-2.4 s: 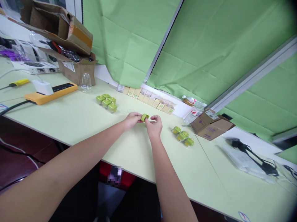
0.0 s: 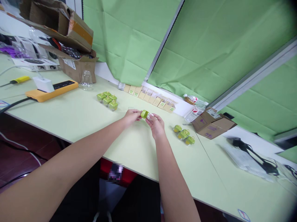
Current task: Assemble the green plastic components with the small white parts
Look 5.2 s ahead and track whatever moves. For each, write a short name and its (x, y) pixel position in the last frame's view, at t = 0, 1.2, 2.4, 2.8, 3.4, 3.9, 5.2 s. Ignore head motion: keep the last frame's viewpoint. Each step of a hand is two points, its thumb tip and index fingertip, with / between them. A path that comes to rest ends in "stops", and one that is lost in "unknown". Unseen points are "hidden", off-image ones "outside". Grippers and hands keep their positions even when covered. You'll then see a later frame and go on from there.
right hand: (150, 115)/(153, 115) (146, 115)/(147, 112) (146, 114)/(148, 112) (146, 114)/(148, 112) (145, 114)/(147, 112) (145, 115)/(146, 114) (150, 113)/(150, 113)

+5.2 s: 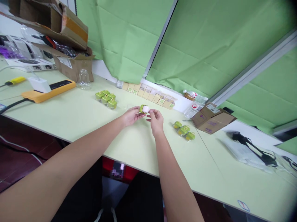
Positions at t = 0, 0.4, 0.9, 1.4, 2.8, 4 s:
green plastic lid: (142, 109) (142, 110) (143, 111) (141, 109) (145, 115) (147, 112)
left hand: (144, 109)/(143, 109) (144, 110)/(144, 109) (143, 111)/(143, 110) (143, 112)/(144, 110) (146, 110)/(148, 112) (147, 112)/(149, 113)

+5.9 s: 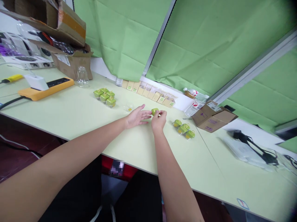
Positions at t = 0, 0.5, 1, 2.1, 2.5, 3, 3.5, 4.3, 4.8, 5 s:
green plastic lid: (155, 112) (154, 111) (153, 111) (144, 114) (145, 114) (149, 112) (143, 115) (144, 116) (144, 115) (147, 116)
small clear plastic cup: (130, 109) (132, 107) (143, 116) (142, 117) (142, 118) (142, 119) (142, 119) (143, 120) (144, 120) (147, 120)
left hand: (146, 104)/(154, 114) (134, 111)/(134, 103) (145, 122)/(145, 109) (143, 123)/(145, 117) (144, 124)/(144, 118) (144, 125)/(147, 117) (144, 124)/(146, 116) (146, 118)/(146, 116) (146, 117)/(146, 114) (145, 117)/(144, 112)

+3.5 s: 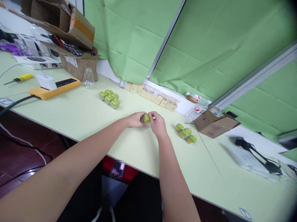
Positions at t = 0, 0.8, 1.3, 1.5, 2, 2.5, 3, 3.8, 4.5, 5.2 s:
green plastic lid: (146, 118) (147, 118) (147, 118) (150, 119) (159, 122) (168, 125) (177, 128) stops
small clear plastic cup: (145, 121) (146, 123) (147, 123) (150, 123) (159, 126) (167, 128) (175, 131) stops
green plastic lid: (115, 102) (115, 102) (115, 102) (115, 102) (115, 102) (115, 102) (117, 103) (147, 118) (158, 119) (147, 117)
small white plastic part: hidden hidden hidden hidden hidden hidden hidden hidden (154, 119) (148, 120)
small clear plastic cup: (115, 107) (115, 107) (115, 107) (115, 107) (115, 107) (115, 107) (127, 113) (146, 123) (140, 113) (133, 111)
left hand: (147, 127)/(148, 119) (149, 121)/(149, 119) (149, 120)/(148, 117) (148, 120)/(147, 114) (146, 120)/(146, 118) (135, 108)/(137, 102) (129, 110)/(130, 108) (149, 122)/(150, 120) (141, 117)/(141, 110) (146, 122)/(153, 116)
right hand: (151, 115)/(147, 115) (149, 117)/(148, 118) (150, 117)/(149, 118) (154, 117)/(153, 118) (180, 129)/(179, 127) (166, 117)/(165, 116) (160, 117)/(158, 117) (147, 117)/(145, 117) (161, 115)/(160, 116) (149, 116)/(148, 117)

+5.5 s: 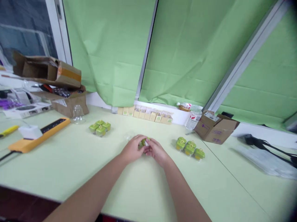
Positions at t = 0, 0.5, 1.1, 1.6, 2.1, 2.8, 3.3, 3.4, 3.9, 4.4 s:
left hand: (145, 147)/(150, 139) (146, 146)/(148, 139) (145, 146)/(149, 137) (146, 148)/(149, 138) (148, 151)/(150, 140) (142, 143)/(143, 140) stops
right hand: (146, 140)/(145, 142) (147, 137)/(145, 141) (144, 140)/(144, 143) (145, 143)/(144, 145) (147, 143)/(144, 145) (149, 145)/(148, 139) (149, 145)/(147, 138) (146, 144)/(142, 141) (142, 145)/(137, 141) (142, 145)/(138, 144)

